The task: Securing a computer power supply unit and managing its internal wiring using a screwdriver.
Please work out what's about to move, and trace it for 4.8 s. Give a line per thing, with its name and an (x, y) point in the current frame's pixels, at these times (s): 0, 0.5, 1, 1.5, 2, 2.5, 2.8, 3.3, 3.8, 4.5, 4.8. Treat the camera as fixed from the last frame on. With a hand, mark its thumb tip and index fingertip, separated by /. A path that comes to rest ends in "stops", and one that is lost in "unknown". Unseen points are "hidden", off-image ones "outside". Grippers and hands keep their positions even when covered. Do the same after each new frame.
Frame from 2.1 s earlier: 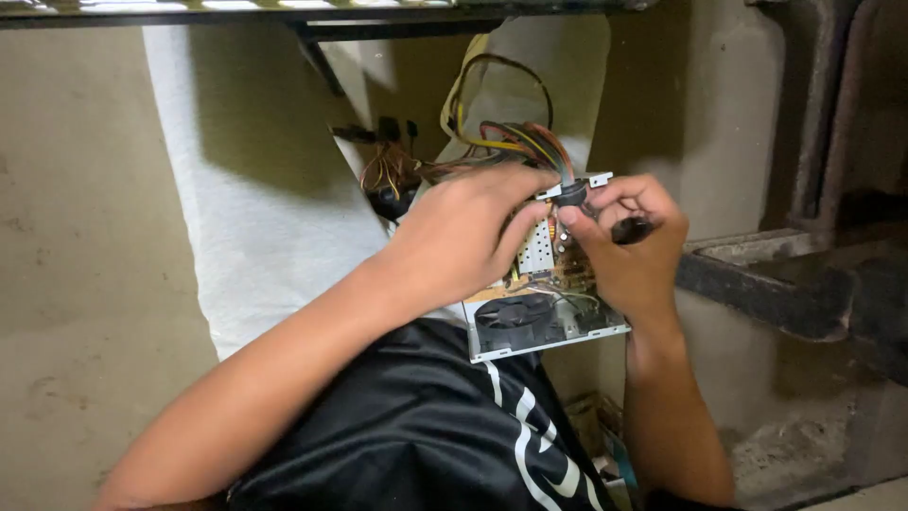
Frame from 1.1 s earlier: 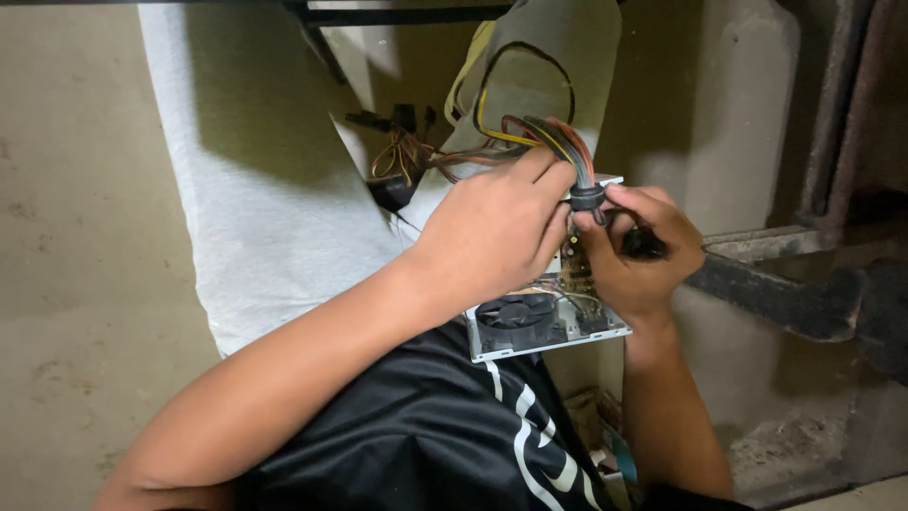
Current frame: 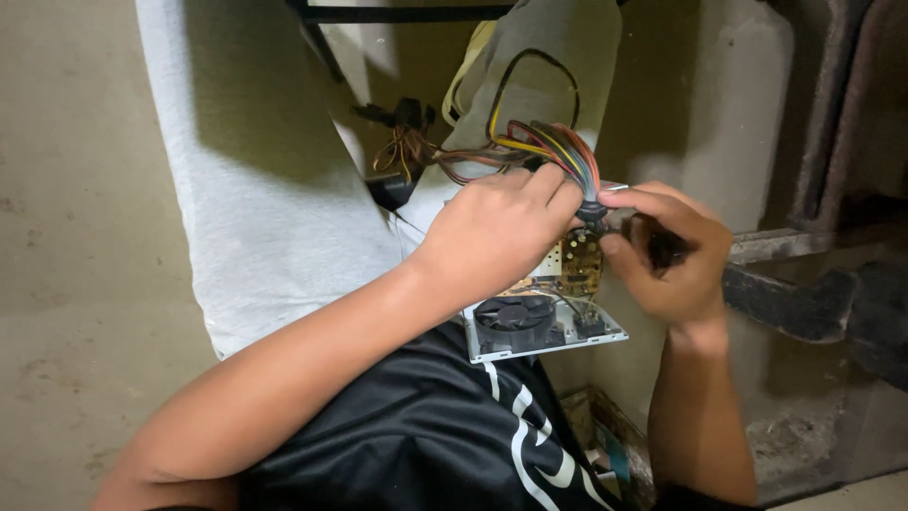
open power supply unit with colored wires: (548, 275) (548, 277) (546, 275) (545, 275) (557, 279) (557, 283) (559, 287) (563, 267) (603, 277) (601, 290) (600, 291)
small black and green brush: (664, 248) (662, 254) (638, 251) (631, 239) (651, 220) (631, 218) (625, 229) (648, 244) stops
left hand: (563, 198)/(563, 189) (561, 199)/(566, 189) (558, 201)/(562, 198) (555, 199)/(559, 197) (610, 230)/(614, 164) (618, 201)/(588, 189) (619, 207)/(585, 197) (588, 217)/(614, 177) (599, 224)/(623, 210) (602, 236)/(614, 212) (603, 233)/(621, 209)
right hand: (597, 235)/(606, 203) (589, 222)/(615, 197) (594, 208)/(607, 189) (587, 208)/(604, 197) (600, 200)/(603, 173) (607, 187)/(593, 191) (596, 196)/(587, 199) (612, 209)/(616, 201) (631, 204)/(607, 206) stops

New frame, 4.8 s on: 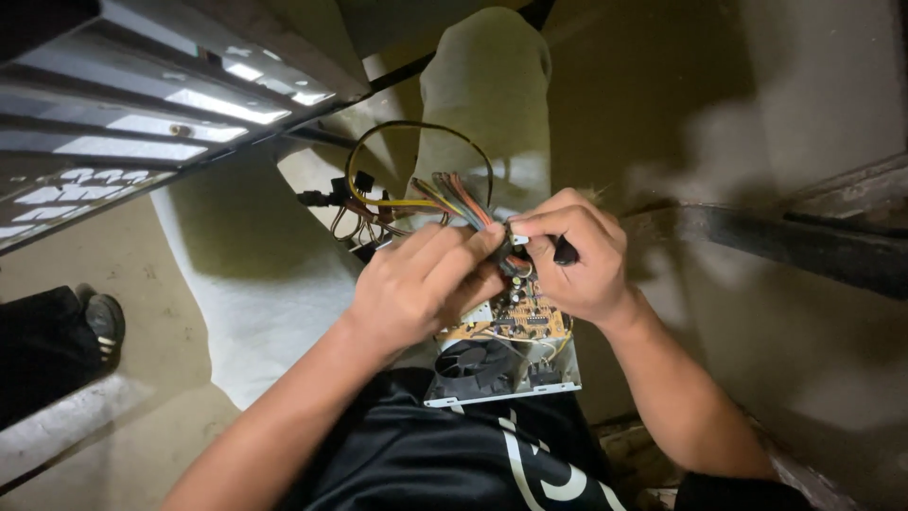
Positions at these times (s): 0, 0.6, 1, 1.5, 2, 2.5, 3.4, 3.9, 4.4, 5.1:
open power supply unit with colored wires: (506, 317) (491, 311) (476, 317) (444, 329) (487, 285) (477, 298) (486, 302) (488, 297) (485, 299) (493, 303)
small black and green brush: (563, 251) (586, 250) (625, 272) (583, 362) (593, 393) (588, 393) (614, 395) (612, 401) (603, 310) (606, 301)
left hand: (496, 257)/(498, 233) (481, 256)/(493, 225) (461, 269)/(476, 219) (456, 283)/(456, 208) unknown
right hand: (528, 223)/(516, 227) (527, 225)/(514, 218) (572, 245)/(575, 235) (529, 345)/(518, 307) (542, 374)/(547, 358) (539, 369)/(544, 372) (530, 374)/(537, 376) (554, 375)/(554, 381) (561, 287)/(574, 254) (551, 282)/(568, 243)

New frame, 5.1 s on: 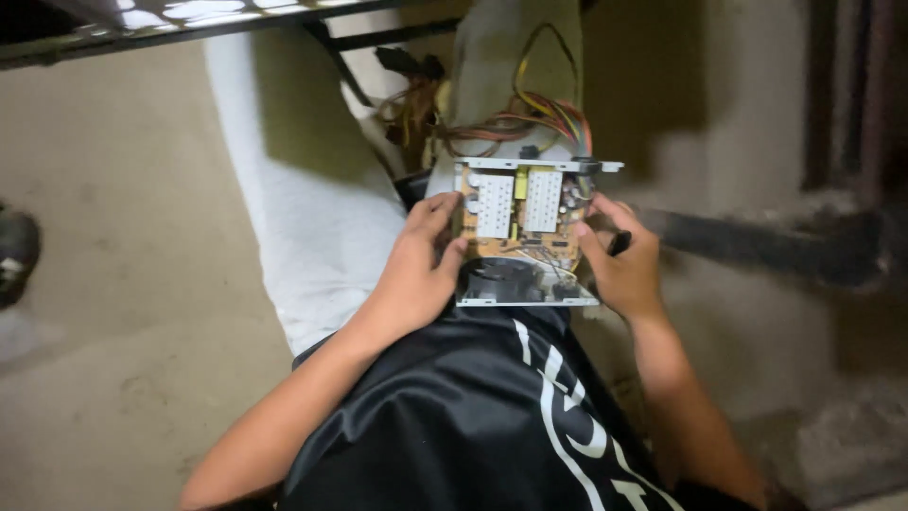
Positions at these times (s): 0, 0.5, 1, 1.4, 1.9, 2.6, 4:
open power supply unit with colored wires: (528, 230) (523, 223) (526, 220) (523, 215) (530, 213) (528, 214) (503, 220)
small black and green brush: (619, 244) (612, 232) (614, 231) (608, 225) (616, 222) (621, 226) (604, 274)
left hand: (462, 239)/(461, 190) (463, 248)/(458, 197) (463, 242)/(462, 193) (452, 232)/(454, 197) (456, 216)/(447, 184) (451, 211)/(450, 185) (446, 201)/(450, 176)
right hand: (573, 224)/(589, 193) (578, 215)/(587, 190) (571, 214)/(584, 185) (571, 205)/(587, 178) (568, 206)/(591, 175) (582, 214)/(601, 189) (555, 269)/(560, 257)

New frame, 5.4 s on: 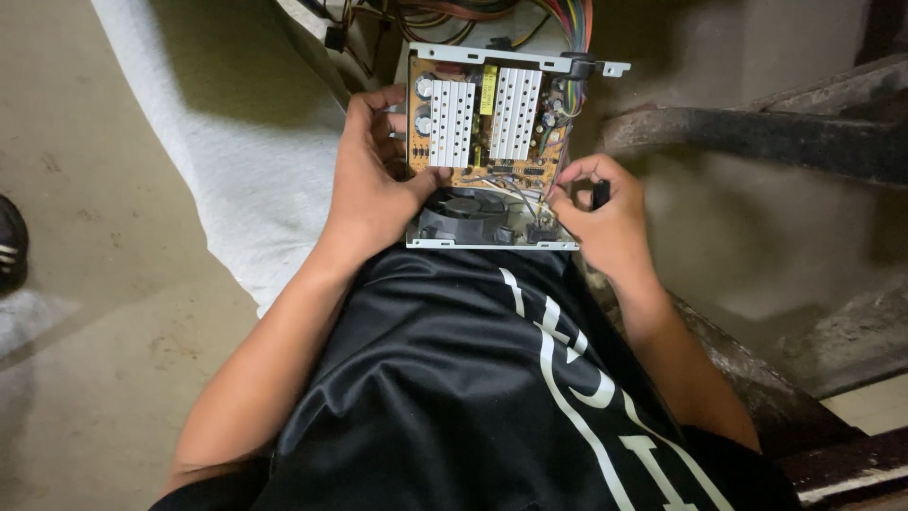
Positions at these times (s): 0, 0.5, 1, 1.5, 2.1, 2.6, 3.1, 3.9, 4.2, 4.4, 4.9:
open power supply unit with colored wires: (491, 149) (523, 127) (550, 110) (517, 122) (499, 141) (502, 141) (519, 123) (537, 116) stops
small black and green brush: (600, 194) (608, 195) (668, 193) (616, 219) (775, 297) (681, 174) (693, 175) (679, 230) (678, 228) (678, 224) (685, 219)
left hand: (439, 180)/(407, 98) (454, 146)/(457, 47) (479, 90)/(525, 7) outside outside/(437, 10) (417, 125)/(419, 50) (434, 57)/outside (419, 69)/(431, 49) (424, 79)/(442, 58) (427, 82)/(444, 63) (423, 79)/(428, 55)
right hand: (551, 197)/(563, 187) (563, 204)/(593, 142) (629, 170)/(626, 152) (567, 228)/(573, 223) (674, 285)/(684, 227) (611, 191)/(615, 51) (619, 194)/(646, 96) (592, 224)/(634, 179) (595, 223)/(632, 184) (604, 217)/(634, 177) (619, 211)/(634, 172)

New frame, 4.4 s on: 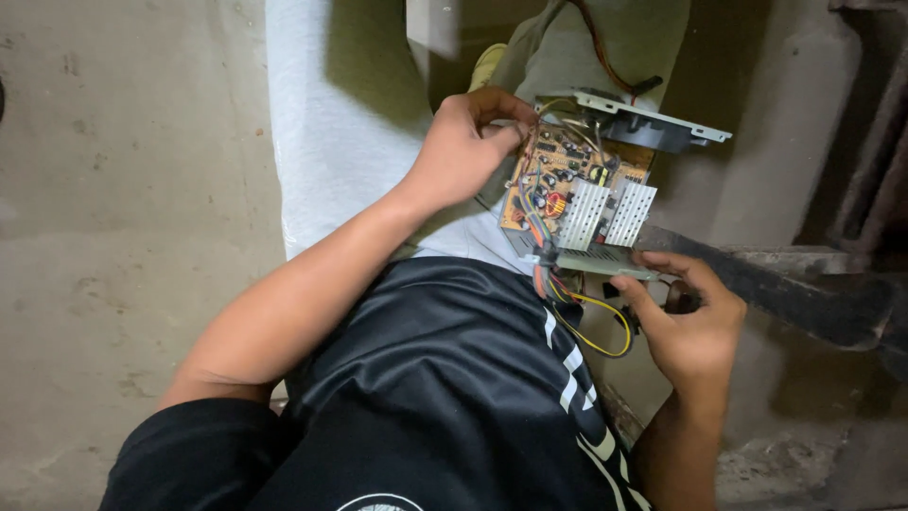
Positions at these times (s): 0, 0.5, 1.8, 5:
open power supply unit with colored wires: (593, 190) (595, 189) (592, 188) (556, 170)
left hand: (516, 134)/(531, 125) (519, 130)/(527, 114) (509, 135)/(522, 117) (500, 128)/(500, 109)

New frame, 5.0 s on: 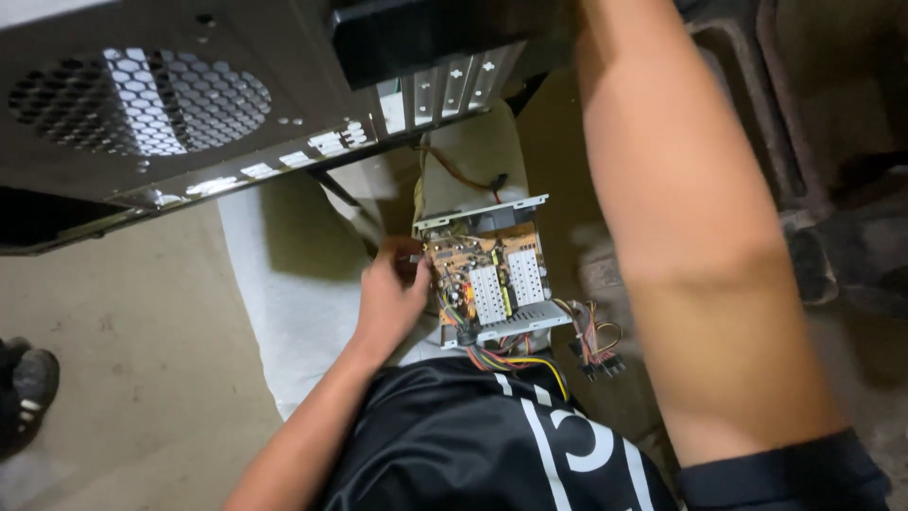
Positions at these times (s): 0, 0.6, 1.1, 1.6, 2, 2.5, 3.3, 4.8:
orange and black screwdriver: hidden hidden hidden (792, 107) (794, 105) (859, 148) (784, 305) (658, 323)
left hand: (424, 264)/(420, 249) (428, 258)/(422, 246) (428, 260)/(424, 251) (425, 265)/(412, 226) (427, 271)/(407, 222) (438, 270)/(424, 248) (442, 298)/(461, 267) (392, 261)/(426, 226)

